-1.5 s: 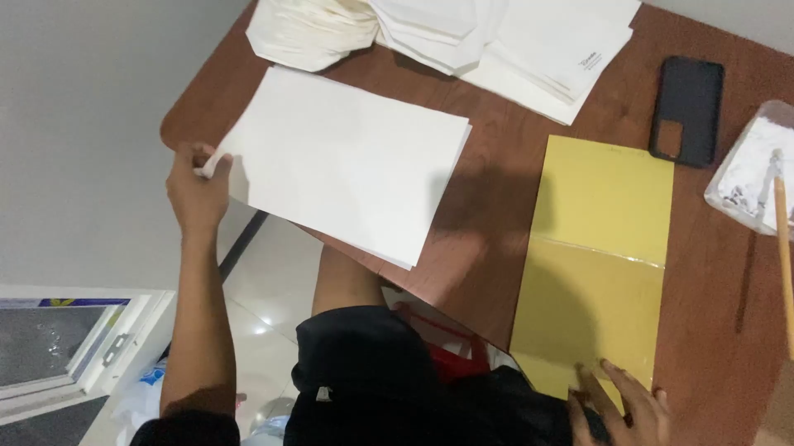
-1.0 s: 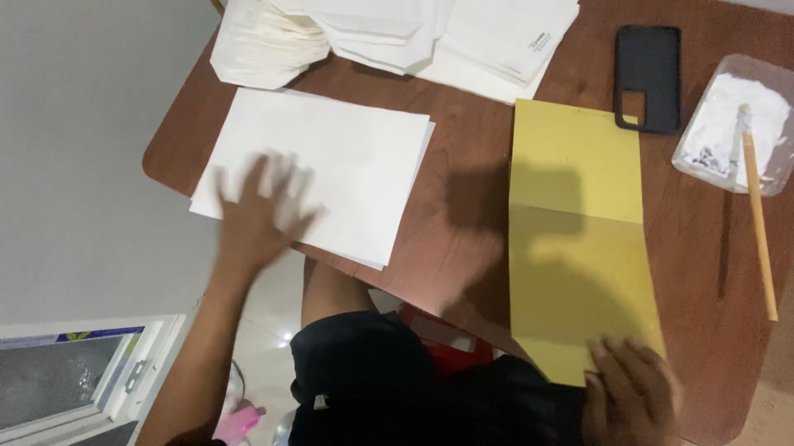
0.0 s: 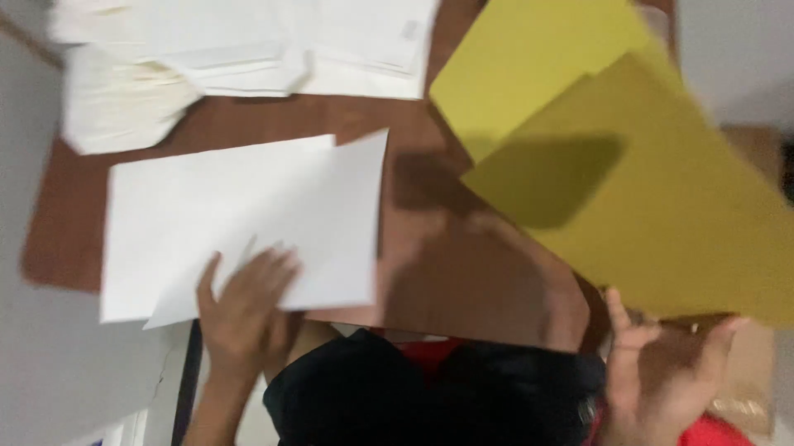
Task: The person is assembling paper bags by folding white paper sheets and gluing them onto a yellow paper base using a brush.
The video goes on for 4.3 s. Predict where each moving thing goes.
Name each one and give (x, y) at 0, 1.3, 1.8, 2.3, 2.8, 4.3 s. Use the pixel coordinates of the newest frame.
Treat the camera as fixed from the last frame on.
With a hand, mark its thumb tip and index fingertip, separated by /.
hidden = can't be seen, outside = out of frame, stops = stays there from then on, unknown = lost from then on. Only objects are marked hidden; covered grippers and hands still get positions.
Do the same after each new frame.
yellow cardboard template: (608, 155) (472, 204) (467, 191) (476, 197) (462, 206) (477, 204)
single white paper sheet: (285, 235) (368, 206) (398, 227) stops
stack of white paper sheets: (198, 217) (198, 217) (210, 232) (169, 245) (153, 216) (176, 213)
left hand: (279, 295)/(295, 267) (430, 296)/(430, 227) (129, 307)/(108, 328) (73, 295)/(84, 329) (122, 301)/(85, 341) (342, 275)/(336, 208)
right hand: (734, 324)/(720, 277) (518, 372)/(516, 356) (488, 308)/(486, 299) (498, 310)/(502, 290) (510, 334)/(518, 285) (556, 300)/(536, 287)

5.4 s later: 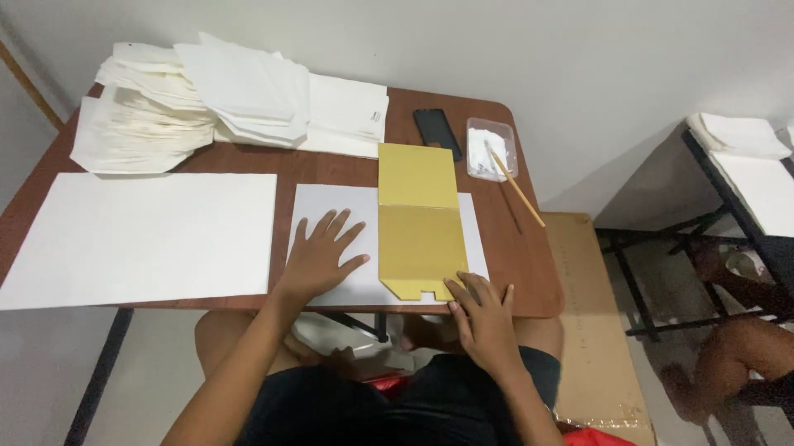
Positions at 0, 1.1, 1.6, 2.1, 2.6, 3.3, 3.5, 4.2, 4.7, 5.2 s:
black phone case: (437, 133) (437, 133) (441, 134) (432, 117) (432, 117) (432, 117) (424, 103) hidden hidden hidden
left hand: (365, 260)/(361, 227) (357, 267)/(365, 227) (446, 172)/(442, 149) (425, 162)/(426, 151) (365, 267)/(362, 233) stops
right hand: (454, 307)/(445, 286) (455, 310)/(452, 279) (447, 328)/(458, 284) (452, 322)/(464, 279) (453, 315)/(456, 283) (458, 233)/(461, 215) (439, 146)/(437, 134) (544, 166)/(545, 159) (592, 330)/(591, 341) (590, 350)/(602, 345)

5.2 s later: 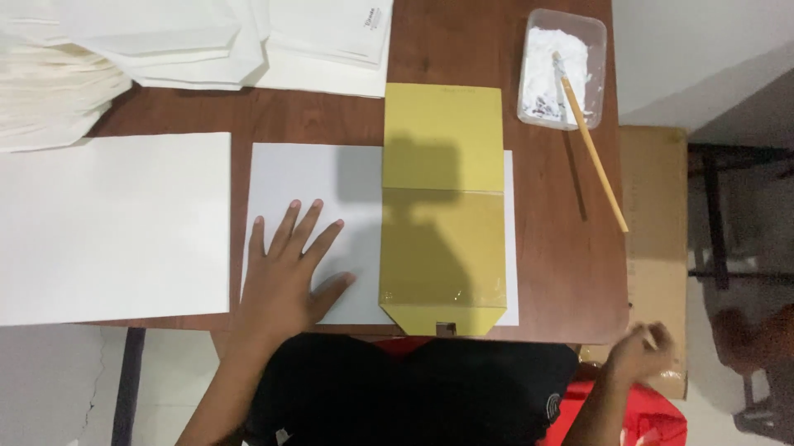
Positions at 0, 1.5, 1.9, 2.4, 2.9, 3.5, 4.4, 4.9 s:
right hand: (639, 332)/(655, 327) (463, 317)/(451, 281) (447, 340)/(452, 288) (452, 337)/(455, 308) (461, 331)/(455, 309) (461, 330)/(454, 307) (526, 311)/(537, 288) (478, 314)/(485, 288)

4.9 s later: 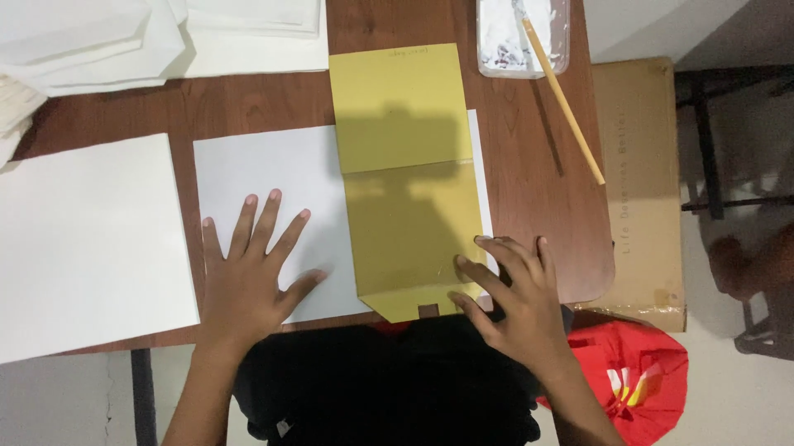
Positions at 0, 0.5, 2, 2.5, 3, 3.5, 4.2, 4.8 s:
single white paper sheet: (337, 216) (337, 216) (324, 228) (329, 225) (317, 226) (402, 214) (371, 208) (352, 208)
left hand: (324, 277)/(307, 213) (323, 276)/(305, 213) (284, 306)/(206, 295) (238, 316)/(224, 293) (335, 332)/(328, 307) (447, 331)/(451, 294) (346, 309)/(325, 255) (291, 261)/(258, 223)
right hand: (456, 293)/(460, 267) (456, 296)/(458, 266) (446, 310)/(455, 265) (443, 320)/(448, 271) (443, 319)/(449, 270) (449, 315)/(457, 276) (450, 301)/(454, 256) (437, 291)/(448, 243)

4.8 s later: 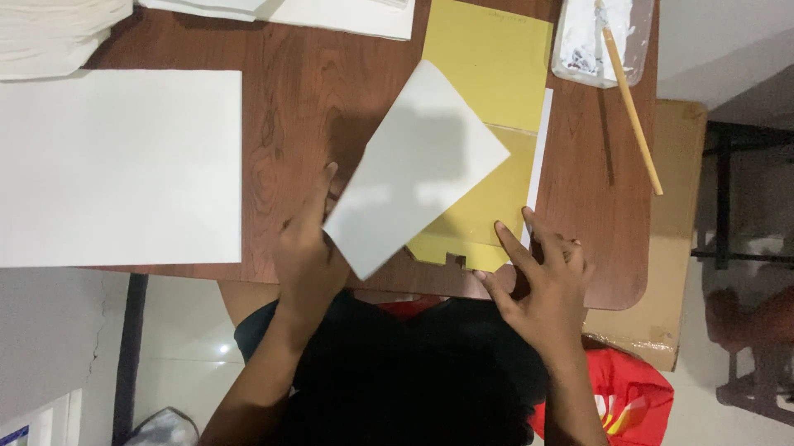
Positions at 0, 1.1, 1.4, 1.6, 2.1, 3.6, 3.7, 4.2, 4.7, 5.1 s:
yellow cardboard template: (496, 124) (461, 163) (471, 156) (482, 155) (491, 145) (478, 112) (478, 111) (479, 100) (484, 107) (487, 112)
single white paper sheet: (416, 173) (378, 193) (386, 188) (393, 192) stops
left hand: (345, 215)/(327, 170) (352, 241)/(351, 206) (383, 232)/(381, 182) (386, 234)/(381, 181) (386, 238)/(384, 184) (396, 234)/(388, 177) (396, 234)/(392, 182) (412, 256)/(401, 187) (409, 260)/(406, 208) (413, 256)/(407, 213)
right hand: (477, 272)/(499, 226) (478, 303)/(501, 245) (486, 293)/(495, 256) (493, 279)/(491, 250) (475, 292)/(490, 239) (489, 260)/(507, 220) (489, 261)/(507, 221) (488, 260)/(505, 222) (489, 271)/(532, 220) (492, 276)/(525, 228)

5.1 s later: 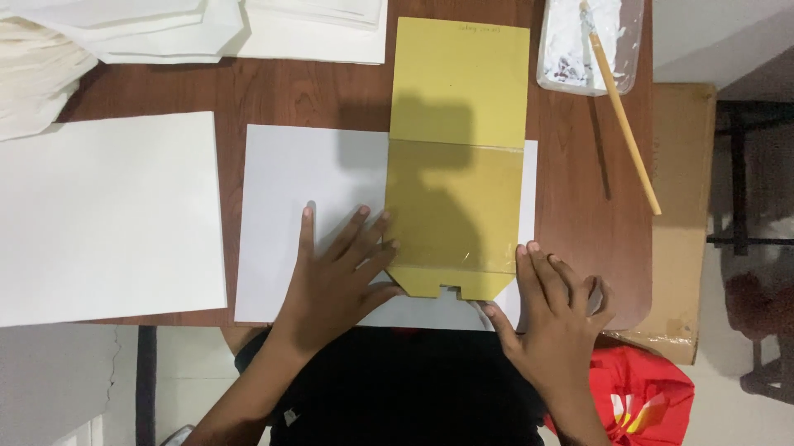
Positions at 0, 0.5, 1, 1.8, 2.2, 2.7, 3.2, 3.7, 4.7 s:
right hand: (487, 303)/(519, 251) (494, 296)/(520, 249) (496, 290)/(518, 247) (498, 291)/(509, 256) (497, 290)/(509, 256) (501, 295)/(510, 255) (497, 286)/(506, 257) stops

